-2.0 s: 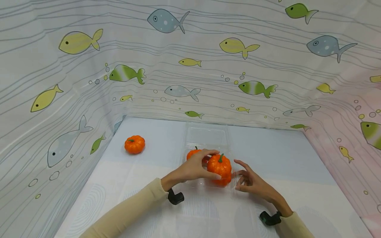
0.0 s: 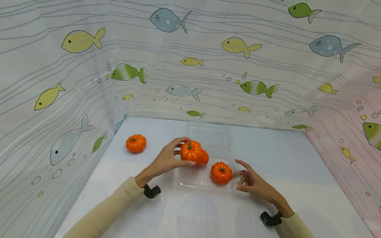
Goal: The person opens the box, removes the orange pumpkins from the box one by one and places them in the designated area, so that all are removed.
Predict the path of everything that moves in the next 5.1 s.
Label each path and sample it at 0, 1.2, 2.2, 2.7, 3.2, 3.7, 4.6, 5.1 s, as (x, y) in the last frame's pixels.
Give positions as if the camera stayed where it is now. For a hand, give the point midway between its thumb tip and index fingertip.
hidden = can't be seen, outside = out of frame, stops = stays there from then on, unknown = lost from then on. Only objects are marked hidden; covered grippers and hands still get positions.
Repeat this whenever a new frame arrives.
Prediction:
small orange pumpkin: (191, 152) (171, 144) (162, 143) (160, 144) stops
left hand: (188, 152) (168, 144) (158, 143) (157, 144) (155, 144) (156, 141) (184, 151) (194, 158)

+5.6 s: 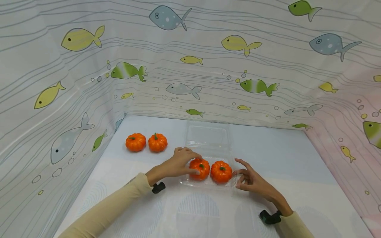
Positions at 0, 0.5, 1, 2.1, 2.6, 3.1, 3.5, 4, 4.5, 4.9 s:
small orange pumpkin: (199, 169) (201, 171) (201, 171) (198, 158) (190, 156) (179, 155) (169, 154) (158, 155) (144, 158) (134, 160)
left hand: (197, 168) (201, 173) (202, 174) (198, 160) (191, 157) (180, 156) (169, 154) (156, 156) (142, 158) (133, 160)

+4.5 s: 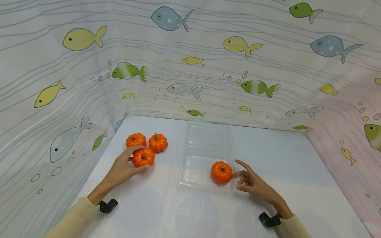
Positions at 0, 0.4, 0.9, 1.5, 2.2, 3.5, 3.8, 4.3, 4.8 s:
small orange pumpkin: (143, 158) (134, 160) (127, 161) stops
left hand: (142, 158) (133, 160) (126, 160) (124, 158) (125, 151) (174, 150) (186, 155) (203, 164) (216, 170)

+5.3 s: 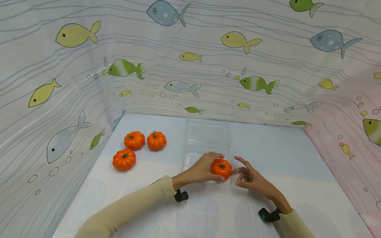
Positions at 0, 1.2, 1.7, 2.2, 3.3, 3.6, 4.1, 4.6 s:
small orange pumpkin: (221, 169) (221, 169) (221, 167) (218, 164) (202, 158) (197, 157) (186, 155) (174, 154)
left hand: (221, 169) (221, 171) (221, 170) (218, 166) (203, 160) (198, 158) (186, 155) (174, 154)

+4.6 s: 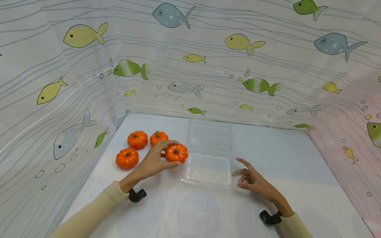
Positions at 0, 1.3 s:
small orange pumpkin: (176, 153) (158, 158)
left hand: (176, 154) (157, 159)

